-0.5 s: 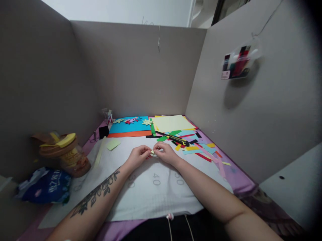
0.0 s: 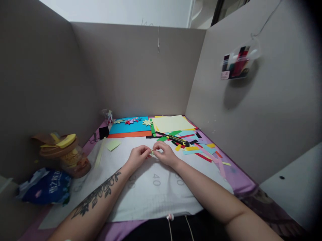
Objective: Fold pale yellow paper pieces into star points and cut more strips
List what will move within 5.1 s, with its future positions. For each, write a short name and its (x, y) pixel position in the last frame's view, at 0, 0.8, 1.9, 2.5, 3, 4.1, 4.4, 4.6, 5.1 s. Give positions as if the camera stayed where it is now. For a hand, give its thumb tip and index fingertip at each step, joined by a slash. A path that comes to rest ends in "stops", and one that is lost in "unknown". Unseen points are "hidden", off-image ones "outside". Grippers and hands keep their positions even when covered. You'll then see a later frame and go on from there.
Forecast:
folded pale yellow paper star point: (152, 153) (152, 152) (151, 152) (152, 151) (147, 146) (149, 148) (143, 147) stops
left hand: (151, 150)/(151, 153) (150, 151)/(150, 153) (151, 154)/(150, 157) (151, 151)/(151, 154) (143, 144)/(142, 147) (133, 142)/(134, 144) (137, 146)/(139, 148) (141, 150)/(144, 149) (139, 151)/(143, 150)
right hand: (155, 150)/(154, 152) (154, 151)/(154, 152) (154, 150)/(155, 148) (154, 150)/(155, 148) (155, 149)/(157, 148) (152, 145)/(151, 143) (147, 144)/(144, 144) (147, 146)/(144, 147) (147, 149)/(143, 151)

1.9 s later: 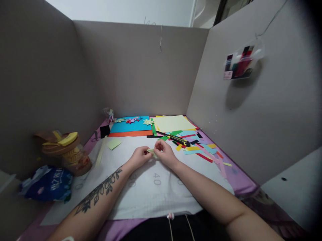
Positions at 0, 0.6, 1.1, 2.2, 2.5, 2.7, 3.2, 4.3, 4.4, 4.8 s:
folded pale yellow paper star point: (151, 151) (153, 151) (148, 146) (149, 147) (144, 147) (145, 148) (144, 147) stops
left hand: (152, 154)/(151, 156) (152, 151)/(152, 153) (144, 143)/(143, 146) (134, 141)/(135, 144) (138, 145)/(140, 147) (141, 150)/(144, 148) (140, 150)/(144, 149) (138, 149)/(143, 147) stops
right hand: (155, 150)/(156, 148) (155, 150)/(156, 147) (156, 149)/(158, 147) (152, 145)/(152, 143) (148, 143)/(145, 144) (148, 145)/(145, 147) (147, 149)/(143, 150) unknown

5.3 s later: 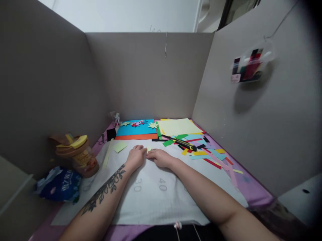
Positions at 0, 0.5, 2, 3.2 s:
folded pale yellow paper star point: (148, 150) (148, 150) (145, 144) (145, 144)
pale yellow paper square: (120, 147) (120, 147) (124, 146) (150, 149)
left hand: (143, 154)/(147, 150) (142, 152)/(146, 147) (125, 148)/(123, 151) (145, 148)/(145, 145)
right hand: (152, 158)/(145, 160) (158, 151)/(151, 151) (149, 156)/(144, 152) (157, 147)/(151, 142)

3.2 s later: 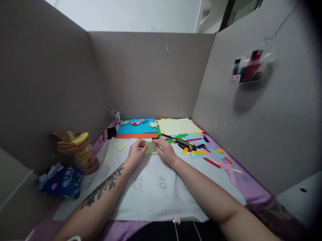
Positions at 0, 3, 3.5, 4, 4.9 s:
pale yellow paper square: (151, 147) (133, 138) (135, 140) (146, 142) (150, 149)
left hand: (146, 147)/(146, 144) (133, 141)/(133, 142) (134, 141)/(132, 146) (146, 148)/(146, 148) (148, 149)/(147, 146)

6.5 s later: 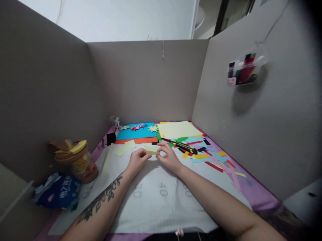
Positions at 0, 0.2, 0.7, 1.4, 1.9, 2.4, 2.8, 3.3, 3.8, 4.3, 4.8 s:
pale yellow paper square: (152, 151) (154, 155) (156, 158) (153, 159) stops
left hand: (151, 155)/(147, 157) (151, 161)/(153, 159) (152, 157)/(150, 160) (148, 159)/(152, 158) (148, 163)/(152, 159) (149, 163)/(151, 162) (149, 163)/(151, 162) stops
right hand: (157, 155)/(158, 155) (162, 157)/(159, 159) (161, 156)/(161, 156) (158, 161)/(152, 158) (159, 162)/(152, 160) (158, 163)/(153, 162) (158, 163)/(154, 164) stops

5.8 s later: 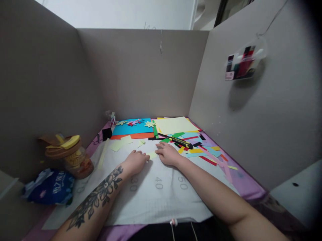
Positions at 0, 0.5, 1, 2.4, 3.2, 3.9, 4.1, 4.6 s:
pale yellow paper square: (152, 155) (151, 155) (147, 150) (152, 154) (151, 154) (152, 153) (153, 153) (150, 154)
left hand: (144, 160)/(147, 162) (151, 162)/(149, 149) (143, 151)/(145, 148) (147, 160)/(153, 163) (149, 160)/(154, 161) (147, 160)/(154, 161) (145, 160)/(154, 160) (142, 155)/(149, 157)
right hand: (160, 155)/(155, 153) (161, 152)/(156, 149) (150, 155)/(146, 154) (155, 151)/(154, 153) (153, 151)/(152, 153) (154, 152)/(155, 148) (159, 148)/(157, 146) (159, 156)/(153, 159)

